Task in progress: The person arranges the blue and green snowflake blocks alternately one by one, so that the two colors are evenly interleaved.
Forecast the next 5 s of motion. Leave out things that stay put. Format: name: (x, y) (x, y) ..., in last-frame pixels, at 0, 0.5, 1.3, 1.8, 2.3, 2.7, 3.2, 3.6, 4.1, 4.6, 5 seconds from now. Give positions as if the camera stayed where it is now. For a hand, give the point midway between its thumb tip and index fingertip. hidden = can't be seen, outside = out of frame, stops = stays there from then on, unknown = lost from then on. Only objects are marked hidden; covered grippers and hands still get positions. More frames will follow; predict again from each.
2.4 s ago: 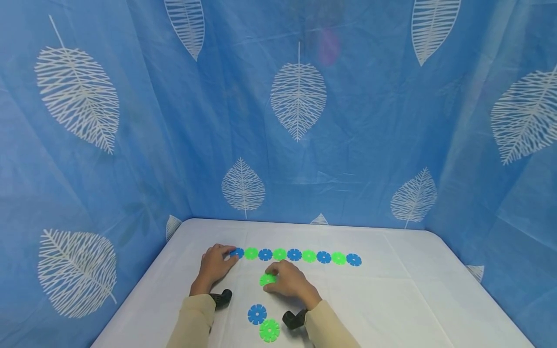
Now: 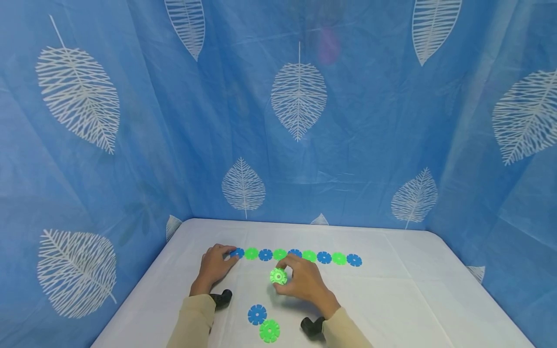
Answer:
green snowflake block: (278, 276) (294, 272) (330, 258) (347, 252) (360, 252) (367, 256) (369, 260) stops
right hand: (277, 280) (294, 275) (328, 261) (346, 254) (361, 252) (369, 258) (370, 263) (370, 263) (371, 263) (350, 248) (323, 249)

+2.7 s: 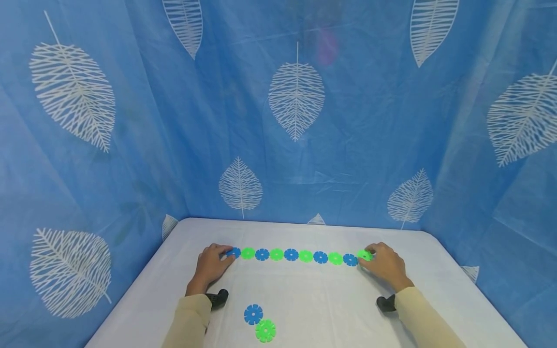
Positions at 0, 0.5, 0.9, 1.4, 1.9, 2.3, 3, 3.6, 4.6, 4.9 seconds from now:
right hand: (365, 258) (366, 263) (366, 263) (367, 263) (347, 248) (320, 249) (280, 259) (263, 278) (249, 313) (248, 317)

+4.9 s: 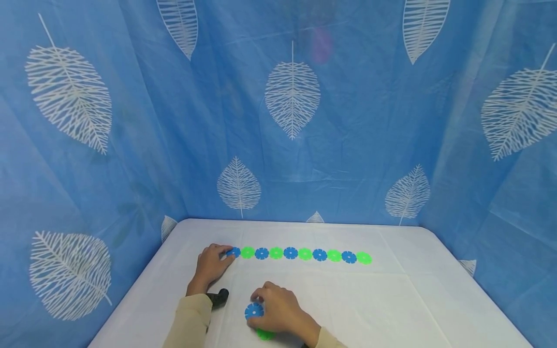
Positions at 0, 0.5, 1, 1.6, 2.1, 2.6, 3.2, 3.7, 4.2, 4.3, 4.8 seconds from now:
blue snowflake block: (254, 312) (254, 313) (253, 313) (251, 314) (250, 314) (251, 306) (275, 275) (298, 256) (334, 240) (342, 237) (364, 241)
right hand: (249, 315) (248, 317) (249, 318) (247, 319) (245, 321) (245, 310) (269, 279) (295, 258) (332, 242) (340, 240) (363, 242)

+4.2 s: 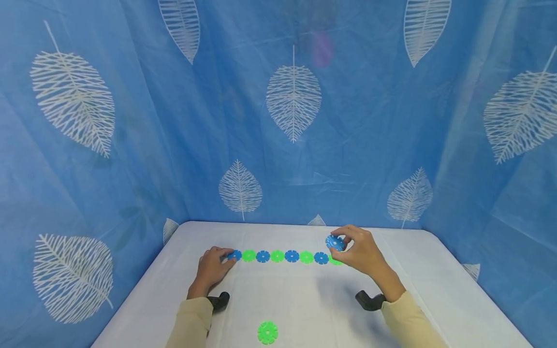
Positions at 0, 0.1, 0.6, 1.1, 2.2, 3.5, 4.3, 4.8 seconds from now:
blue snowflake block: (336, 243) (343, 240) (366, 244) (379, 254) (383, 261) hidden hidden (381, 263)
right hand: (333, 245) (342, 243) (364, 245) (377, 256) (383, 263) (371, 247) (336, 241) (307, 258)

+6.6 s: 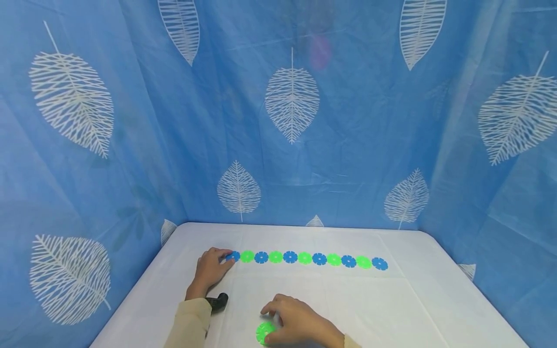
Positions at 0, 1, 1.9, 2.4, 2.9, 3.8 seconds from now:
green snowflake block: (265, 333) (266, 333) (265, 332) (278, 311) (320, 264) hidden
right hand: (263, 331) (264, 337) (262, 337) (276, 315) (321, 268) unknown

